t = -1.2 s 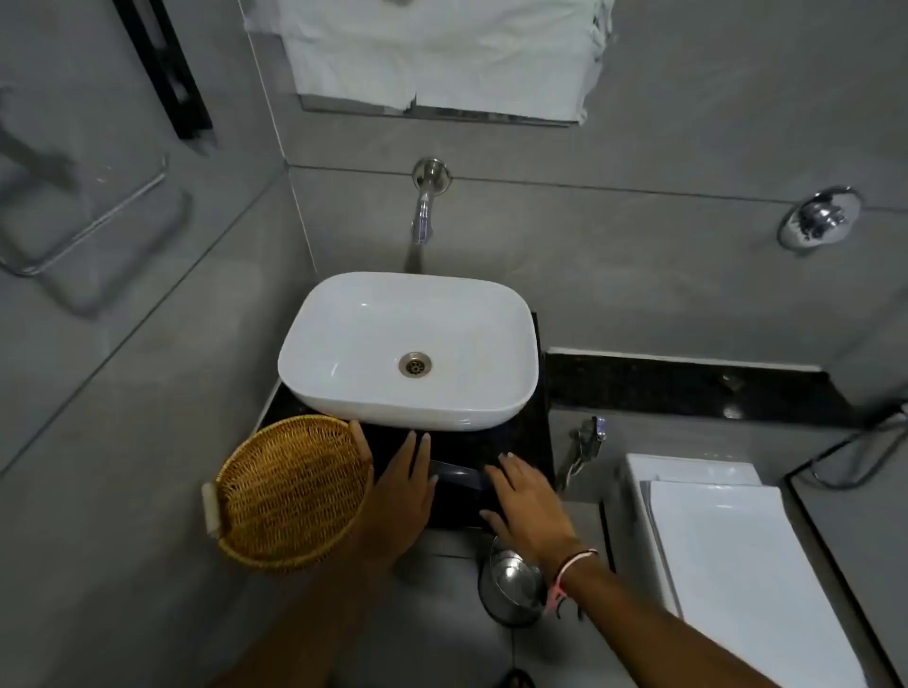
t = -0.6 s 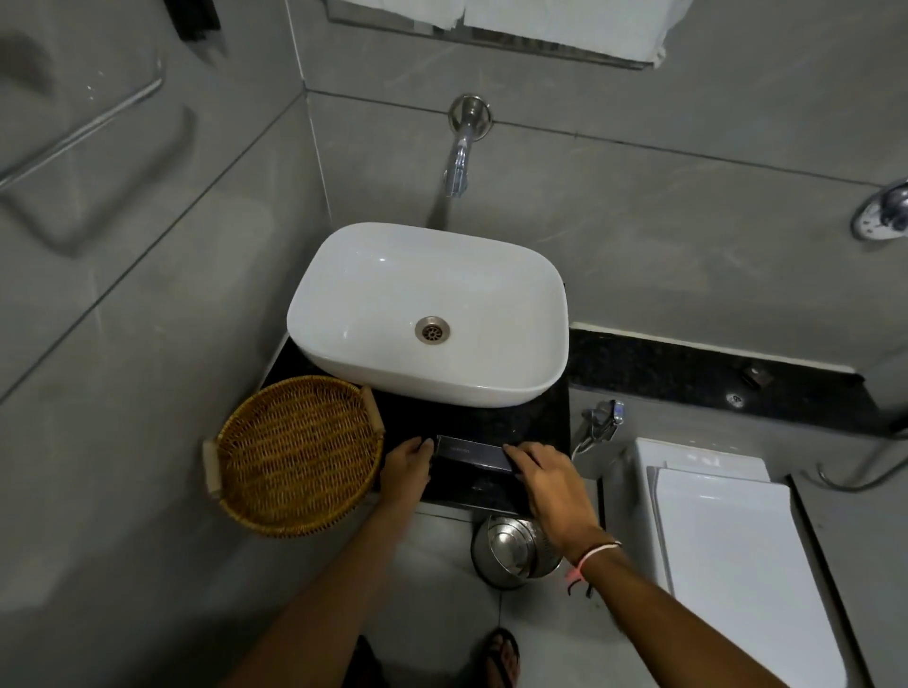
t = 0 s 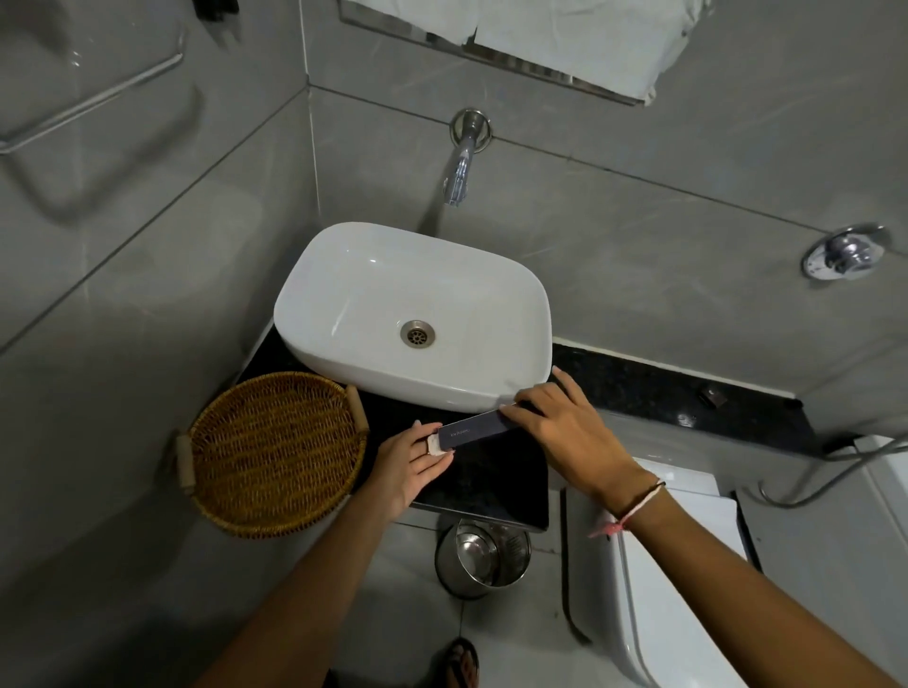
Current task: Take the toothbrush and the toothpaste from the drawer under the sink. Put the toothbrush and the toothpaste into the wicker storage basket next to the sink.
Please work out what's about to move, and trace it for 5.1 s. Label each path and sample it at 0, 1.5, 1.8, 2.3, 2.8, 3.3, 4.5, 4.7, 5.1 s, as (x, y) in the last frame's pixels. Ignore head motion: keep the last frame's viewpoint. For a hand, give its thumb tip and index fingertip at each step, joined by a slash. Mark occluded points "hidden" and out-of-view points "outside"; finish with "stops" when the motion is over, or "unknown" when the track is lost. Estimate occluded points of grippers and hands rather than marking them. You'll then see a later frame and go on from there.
slim dark cardboard box: (475, 428) (539, 567) (518, 556) (481, 552) (481, 552) hidden hidden hidden hidden
white toothbrush: hidden (545, 447) (535, 446) (521, 462) (438, 449) (309, 437) (289, 401) (285, 405) (289, 409)
small toothpaste tube: hidden (540, 436) (530, 436) (516, 450) (430, 432) (205, 411) (260, 465) stops
left hand: (431, 429)/(439, 428) (535, 445)/(530, 431) (526, 445)/(520, 431) (510, 460)/(510, 444) (420, 433)/(418, 415) (203, 406)/(199, 392) (269, 423)/(266, 418) (273, 417)/(270, 402) (287, 419)/(282, 382)
right hand: (538, 434)/(507, 401) (557, 592)/(558, 583) (530, 592)/(545, 551) (539, 555)/(574, 499) (466, 466)/(461, 447) (342, 481)/(348, 479) (289, 441)/(306, 429) (288, 442)/(300, 427) (284, 452)/(297, 432)

